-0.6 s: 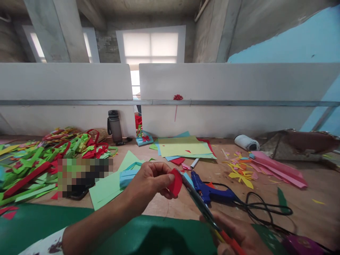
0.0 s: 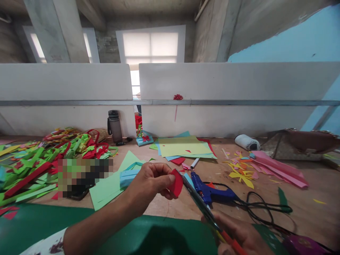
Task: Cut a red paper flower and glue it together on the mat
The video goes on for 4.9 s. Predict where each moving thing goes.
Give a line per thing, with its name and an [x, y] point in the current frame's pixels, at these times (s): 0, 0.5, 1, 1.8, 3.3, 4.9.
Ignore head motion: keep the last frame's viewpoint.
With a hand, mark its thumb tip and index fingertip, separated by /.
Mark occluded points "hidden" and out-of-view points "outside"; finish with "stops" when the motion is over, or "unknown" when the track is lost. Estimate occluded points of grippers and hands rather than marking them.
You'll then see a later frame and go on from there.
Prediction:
folded red paper piece: [176, 183] [177, 176] [183, 208] [164, 195] [173, 191] [172, 191]
scissors with red and yellow handles: hidden hidden [173, 244] [204, 241] [206, 241] [206, 244]
left hand: [178, 178]/[176, 182] [176, 174]/[173, 180] [182, 208]/[178, 217] [163, 195]/[157, 199] [173, 189]/[165, 194] [173, 188]/[166, 193]

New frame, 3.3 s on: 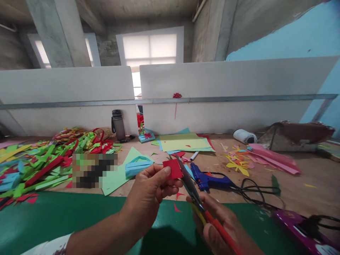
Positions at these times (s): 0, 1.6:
right hand: [202, 223]/[182, 203] [204, 220]/[185, 211]

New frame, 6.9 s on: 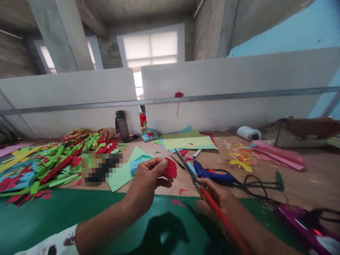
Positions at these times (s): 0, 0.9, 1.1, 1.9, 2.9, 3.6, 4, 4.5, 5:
folded red paper piece: [170, 169] [177, 206] [177, 209] [183, 214] [179, 215] [182, 208] stops
scissors with red and yellow handles: [201, 190] [173, 201] stops
left hand: [169, 159]/[172, 169] [175, 197]/[175, 196] [174, 198]/[176, 196] [177, 199]/[187, 205] [183, 203]/[181, 210] [188, 209]/[188, 205] [188, 210]/[188, 203] [184, 204]/[186, 202] [186, 209]/[187, 203]
right hand: [192, 201]/[190, 184] [180, 194]/[175, 194] [179, 205]/[174, 196] [184, 207]/[181, 213] [184, 206]/[176, 191] [189, 206]/[186, 209] [186, 193]/[188, 210] [185, 194]/[185, 203] [186, 199]/[186, 207]

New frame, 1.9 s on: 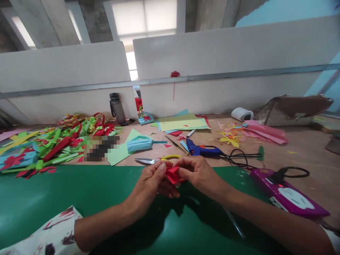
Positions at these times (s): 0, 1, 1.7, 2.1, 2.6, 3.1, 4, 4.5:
left hand: [168, 164]/[176, 169] [173, 166]/[172, 173] [176, 170]/[177, 169] [176, 171]/[178, 168] [174, 168]/[176, 168] [175, 171]/[177, 168] [169, 173]/[172, 164] [167, 161]/[172, 169]
right hand: [173, 170]/[171, 175] [174, 170]/[167, 159] [178, 170]/[175, 172] [176, 158]/[177, 172] [175, 159]/[175, 168] [175, 164]/[175, 170] [182, 166]/[172, 165] [185, 169]/[179, 177]

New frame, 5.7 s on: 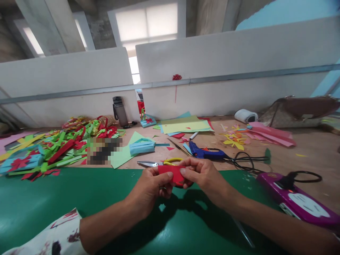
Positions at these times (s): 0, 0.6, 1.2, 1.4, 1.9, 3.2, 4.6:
folded red paper piece: [172, 174] [167, 168] [162, 162] [161, 161] [156, 157] [173, 174] [170, 173]
scissors with red and yellow handles: [165, 164] [165, 164] [168, 171] [168, 170] [174, 162] [172, 175] [172, 175]
left hand: [175, 173]/[175, 176] [172, 170]/[166, 177] [166, 164]/[164, 169] [166, 164]/[162, 167] [160, 159]/[159, 167] [162, 161]/[172, 180] [166, 169]/[171, 182]
right hand: [177, 171]/[176, 170] [181, 169]/[176, 170] [177, 172]/[173, 169] [176, 172]/[171, 168] [180, 164]/[177, 155] [181, 175]/[176, 177] [177, 174]/[174, 178]

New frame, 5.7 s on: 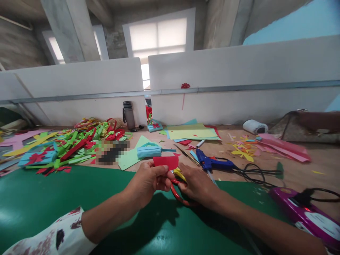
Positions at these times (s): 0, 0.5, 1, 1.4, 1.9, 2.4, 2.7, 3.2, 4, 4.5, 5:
folded red paper piece: [166, 163] [152, 153] [153, 155] [156, 158] [170, 174] [179, 181] [181, 182] [179, 179] [182, 184] stops
scissors with red and yellow handles: [174, 178] [194, 166] [197, 171] [199, 175] [202, 177] [203, 175] [203, 173] [202, 175] [189, 202] stops
left hand: [170, 168]/[169, 169] [157, 156]/[154, 158] [158, 158]/[156, 158] [161, 161]/[158, 160] [174, 176]/[173, 176] [183, 182]/[185, 185] [184, 183]/[185, 187] [180, 180]/[181, 185] [184, 185]/[184, 191] stops
right hand: [182, 182]/[175, 172] [195, 173]/[191, 163] unknown

